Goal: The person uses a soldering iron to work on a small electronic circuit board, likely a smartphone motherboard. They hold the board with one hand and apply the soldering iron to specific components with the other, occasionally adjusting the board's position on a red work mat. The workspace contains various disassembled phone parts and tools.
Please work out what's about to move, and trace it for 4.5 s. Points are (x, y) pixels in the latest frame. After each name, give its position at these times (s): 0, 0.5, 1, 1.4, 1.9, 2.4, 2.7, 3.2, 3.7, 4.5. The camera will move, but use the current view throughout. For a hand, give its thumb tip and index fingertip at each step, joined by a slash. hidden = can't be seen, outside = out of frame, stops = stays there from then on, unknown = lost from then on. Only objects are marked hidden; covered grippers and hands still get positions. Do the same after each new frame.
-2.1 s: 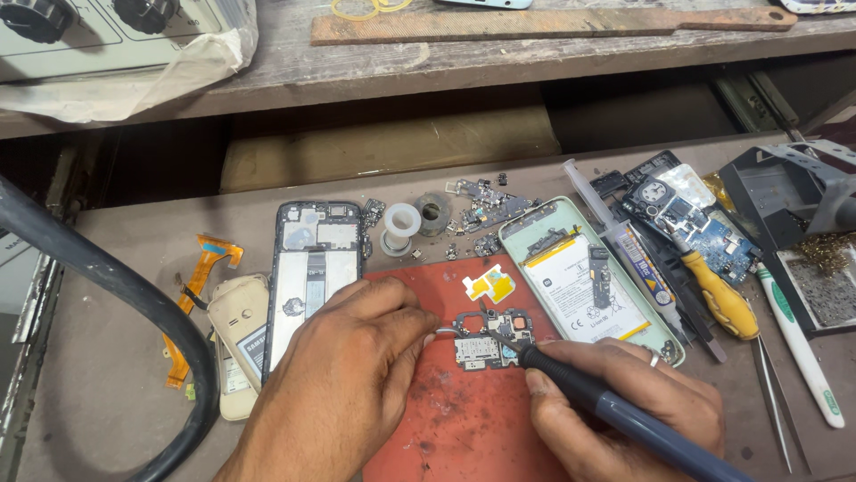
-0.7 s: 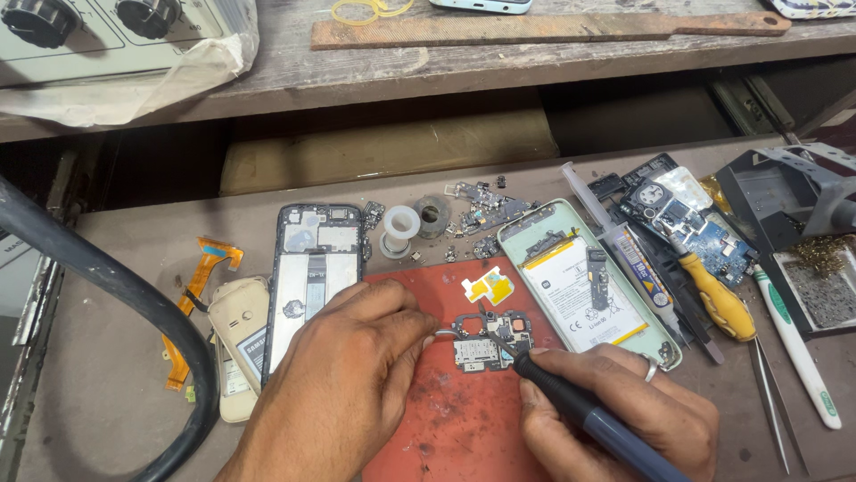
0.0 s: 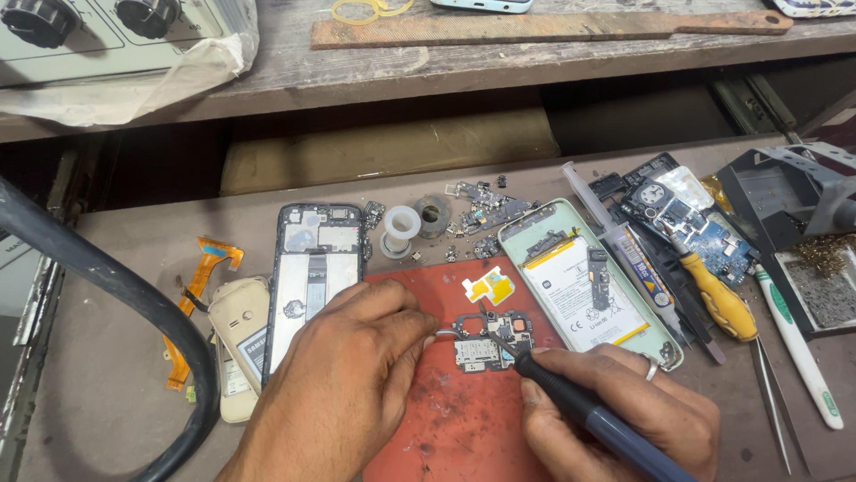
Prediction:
right hand: (531, 384)/(542, 354) (532, 383)/(543, 353) (528, 381)/(541, 354) (529, 381)/(542, 352) (528, 381)/(542, 354) (528, 377)/(542, 349) (530, 385)/(543, 351) (515, 384)/(532, 376) (532, 388)/(543, 357) (537, 384)/(550, 353)

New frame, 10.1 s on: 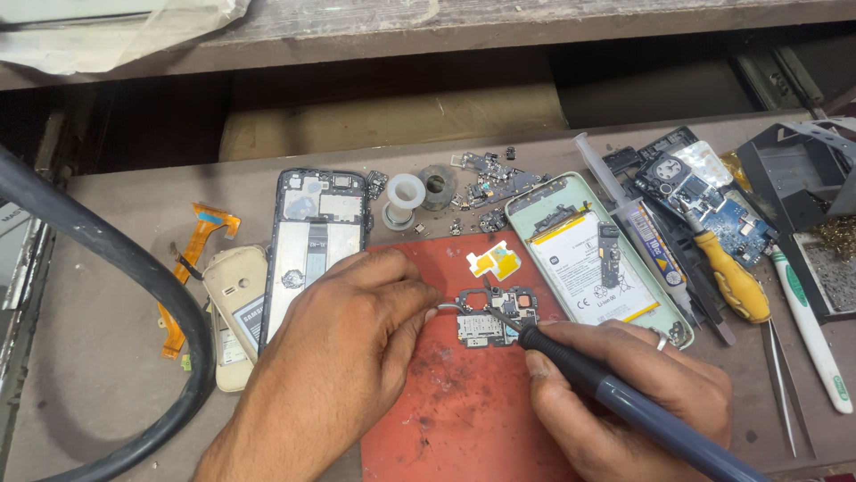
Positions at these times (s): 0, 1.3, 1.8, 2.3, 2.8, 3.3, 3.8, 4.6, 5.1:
right hand: (536, 358)/(552, 322) (535, 358)/(552, 323) (524, 363)/(539, 321) (525, 362)/(540, 323) (526, 363)/(538, 325) (528, 362)/(540, 323) (526, 365)/(538, 326) (522, 360)/(535, 321) (520, 360)/(532, 321)

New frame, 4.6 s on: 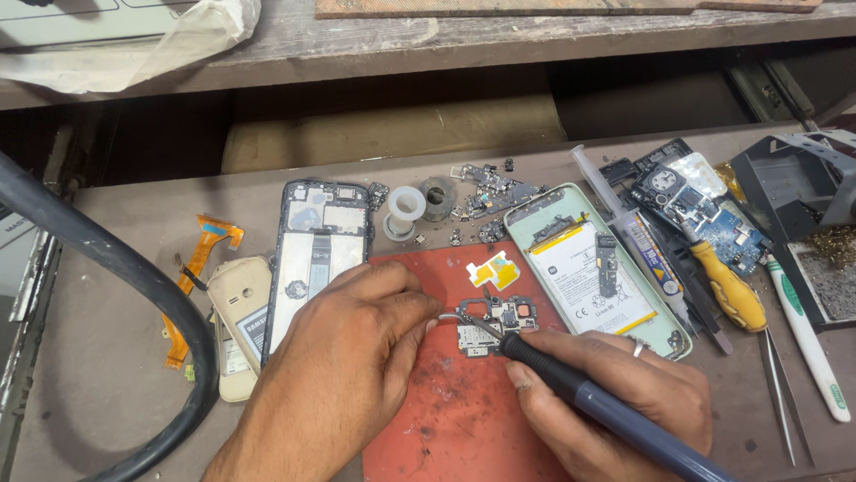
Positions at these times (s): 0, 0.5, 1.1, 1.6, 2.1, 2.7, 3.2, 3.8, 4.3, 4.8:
blue soldering iron with black grip: (590, 398) (590, 398) (588, 399) (587, 399) (588, 399) (587, 397) (593, 397) (591, 398) (649, 410) outside
curved-tip metal tweezers: (441, 316) (442, 317) (442, 318) (440, 318) (440, 318) (441, 318) (440, 318) (442, 319) (441, 320) (494, 306)
left hand: (421, 332)/(432, 315) (420, 333)/(433, 316) (418, 332)/(431, 315) (418, 332)/(432, 315) (418, 330)/(431, 314) (421, 333)/(434, 313) (420, 333)/(433, 314) (418, 332)/(434, 315) (412, 338)/(427, 315) (501, 324)/(510, 274)
right hand: (520, 370)/(532, 332) (519, 370)/(530, 332) (517, 374)/(531, 335) (516, 374)/(527, 332) (517, 378)/(532, 336) (519, 373)/(530, 332) (522, 373)/(534, 335) (522, 373)/(532, 335) (558, 377)/(566, 347) (818, 381)/(811, 341)

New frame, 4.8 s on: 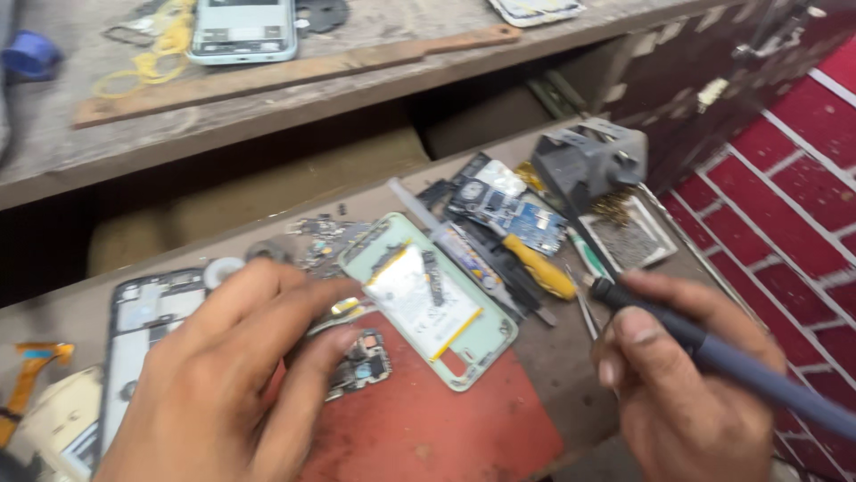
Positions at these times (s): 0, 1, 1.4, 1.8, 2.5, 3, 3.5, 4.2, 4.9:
blue soldering iron with black grip: (716, 355) (815, 208) (855, 241) outside outside outside outside outside outside
curved-tip metal tweezers: (334, 319) (654, 101) (699, 101) (714, 103) (716, 101) (719, 104) (717, 103) (714, 105) (693, 117)
left hand: (344, 333)/(347, 285) (652, 124)/(661, 96) (693, 131)/(705, 92) (702, 126)/(718, 94) (698, 128)/(715, 94) (694, 125)/(710, 95) (693, 124)/(712, 93) (689, 130)/(705, 98) (719, 136)/(701, 107)
right hand: (633, 316)/(627, 283) (717, 172)/(725, 158) (755, 201)/(763, 180) (785, 191)/(784, 173) (770, 187)/(775, 172) (785, 191)/(780, 174) (763, 201)/(765, 186) (775, 193)/(773, 175) outside

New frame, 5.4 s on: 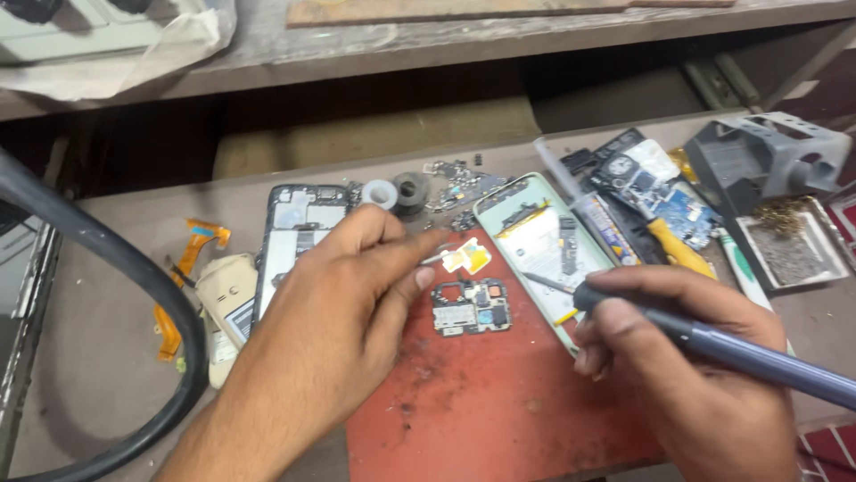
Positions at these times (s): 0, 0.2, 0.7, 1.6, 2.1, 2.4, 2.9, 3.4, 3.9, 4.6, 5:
blue soldering iron with black grip: (702, 339) (615, 352) (517, 356) (492, 362) (495, 365) (494, 364) (497, 364) (481, 381) (472, 383) stops
curved-tip metal tweezers: (431, 261) (384, 300) (353, 335) (344, 347) stops
left hand: (414, 283)/(447, 237) (364, 322)/(387, 282) (327, 369)/(339, 337) (318, 389)/(332, 354) (319, 387)/(334, 352) stops
right hand: (614, 313)/(595, 285) (523, 333)/(522, 296) (441, 347)/(446, 315) (420, 357)/(427, 320) (425, 360)/(429, 322) (424, 362)/(428, 324) (428, 358)/(433, 323) (417, 367)/(418, 331) (409, 366)/(411, 328) stops

